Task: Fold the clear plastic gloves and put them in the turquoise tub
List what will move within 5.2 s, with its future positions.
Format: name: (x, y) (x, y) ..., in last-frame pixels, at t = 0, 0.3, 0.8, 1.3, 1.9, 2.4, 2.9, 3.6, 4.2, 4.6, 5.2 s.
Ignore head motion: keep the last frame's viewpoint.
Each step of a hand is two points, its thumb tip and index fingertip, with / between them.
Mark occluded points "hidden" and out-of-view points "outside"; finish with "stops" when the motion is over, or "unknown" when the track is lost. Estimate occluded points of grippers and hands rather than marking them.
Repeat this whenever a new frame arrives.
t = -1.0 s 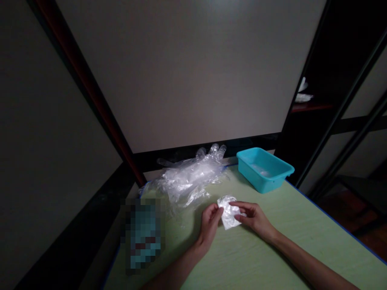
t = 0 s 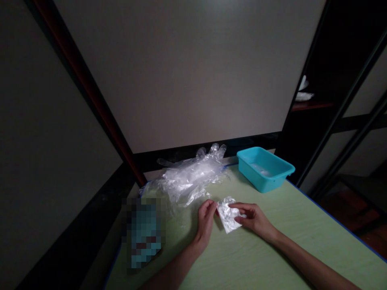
folded clear plastic glove: (229, 214) (229, 213) (230, 214) (230, 211) (230, 211) (230, 211) (231, 208) (231, 207) (234, 203) (235, 193) (260, 149)
left hand: (218, 202)/(216, 211) (220, 203)/(218, 212) (221, 205)/(219, 213) (223, 204)/(221, 216) (225, 206)/(222, 217) (225, 207)/(222, 218) (226, 208)/(224, 217) (227, 210)/(224, 219) (228, 213)/(226, 222) (232, 216)/(231, 221) (253, 170)/(250, 175)
right hand: (234, 220)/(228, 207) (234, 219)/(228, 207) (234, 219)/(228, 207) (236, 217)/(230, 204) (235, 217)/(229, 204) (236, 217)/(229, 204) (237, 214)/(232, 201) (238, 212)/(234, 202) (240, 208)/(237, 199) (243, 196)/(238, 187) (267, 150)/(261, 144)

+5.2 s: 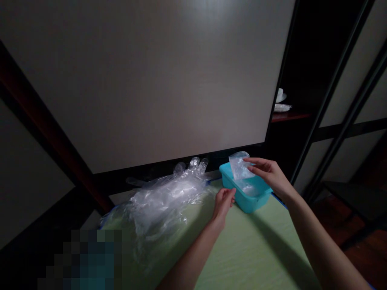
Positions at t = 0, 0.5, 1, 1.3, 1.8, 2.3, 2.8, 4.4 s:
folded clear plastic glove: (241, 167) (248, 168) (250, 176) (247, 181) (242, 186) (238, 183) (235, 189) (239, 188)
turquoise plastic tub: (248, 186) (253, 185) (245, 193) (248, 193) (248, 194) (247, 193) (248, 192) (253, 197)
left hand: (236, 189)/(233, 195) (233, 185)/(229, 187) (222, 187)/(214, 189) (226, 189)/(220, 191) (226, 189)/(221, 192) (226, 189)/(222, 191) (230, 193)/(223, 197) (235, 199)/(231, 204)
right hand: (247, 168)/(242, 161) (254, 166)/(249, 162) (254, 171)/(248, 170) (251, 177)/(243, 175) (254, 183)/(238, 178) (244, 178)/(244, 180) (240, 188)/(237, 187) (237, 186)/(234, 179)

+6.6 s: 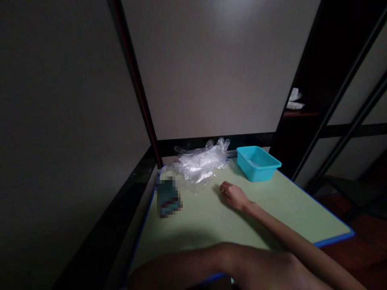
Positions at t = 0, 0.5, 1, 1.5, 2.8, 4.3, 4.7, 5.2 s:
clear plastic glove: hidden (199, 180) (203, 178) (208, 179) (230, 211) stops
right hand: (225, 194)/(219, 193) (213, 180)/(210, 175) (216, 178)/(213, 176) (220, 181)/(219, 169) (240, 188)/(234, 173) (233, 184)/(227, 183) (224, 196)/(216, 187) (227, 190)/(222, 182)

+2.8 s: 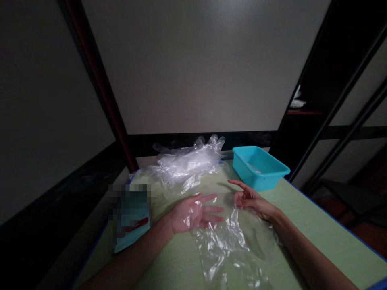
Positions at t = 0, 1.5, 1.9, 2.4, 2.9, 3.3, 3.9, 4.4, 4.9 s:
left hand: (205, 195)/(219, 197) (238, 259)/(239, 224) (237, 262)/(240, 230) (226, 225)/(230, 214) (220, 223)/(219, 203) (217, 227)/(216, 203) (209, 229)/(206, 204) (202, 232)/(200, 206) (202, 231)/(204, 204)
right hand: (239, 205)/(231, 183) (230, 199)/(221, 197) (217, 218)/(206, 203) (222, 208)/(215, 194) (219, 205)/(212, 194) (220, 204)/(214, 189) unknown

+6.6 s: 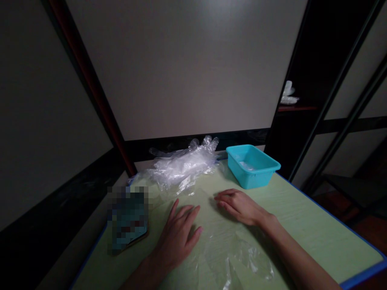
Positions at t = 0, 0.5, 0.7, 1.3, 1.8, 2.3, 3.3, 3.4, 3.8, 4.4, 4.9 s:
clear plastic glove: (221, 246) (225, 248) (224, 246) (221, 243) (222, 244) (222, 244) (221, 239) (222, 239) (222, 236) (218, 239) (213, 234)
left hand: (199, 228)/(205, 208) (208, 255)/(218, 241) (202, 231)/(209, 222) (205, 239)/(210, 216) (202, 239)/(209, 217) (204, 234)/(208, 209) (222, 218)/(219, 201) (216, 222)/(214, 203) (203, 228)/(205, 207) (197, 222)/(199, 207) (197, 234)/(195, 207)
right hand: (221, 203)/(214, 203) (215, 217)/(203, 212) (210, 229)/(196, 210) (223, 201)/(218, 185) (218, 215)/(209, 200) (228, 198)/(220, 187) (222, 202)/(217, 187) (222, 202)/(217, 187) (225, 200)/(222, 185) (227, 198)/(221, 184) (231, 192)/(224, 182)

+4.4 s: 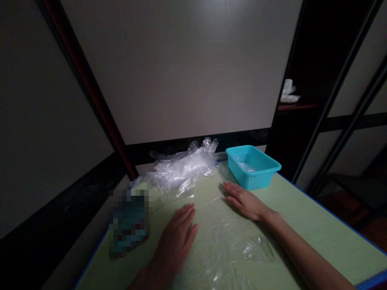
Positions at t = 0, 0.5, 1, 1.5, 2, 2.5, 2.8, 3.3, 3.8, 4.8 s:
clear plastic glove: (218, 242) (213, 238) (209, 235) (211, 234) (210, 235) (210, 232) (209, 230) (212, 232) (211, 230) (213, 227)
left hand: (196, 226)/(198, 210) (197, 238)/(195, 210) (195, 235)/(193, 208) (196, 236)/(192, 208) (195, 232)/(192, 205) (240, 212)/(232, 196) (238, 214)/(228, 196) (213, 218)/(209, 200) (201, 224)/(197, 203) (200, 222)/(197, 203)
right hand: (227, 200)/(222, 186) (231, 195)/(224, 185) (223, 217)/(217, 197) (231, 209)/(227, 191) (239, 205)/(232, 189) (233, 212)/(226, 195) (234, 211)/(227, 194) (234, 211)/(227, 194) (238, 208)/(232, 192) (244, 230)/(240, 208)

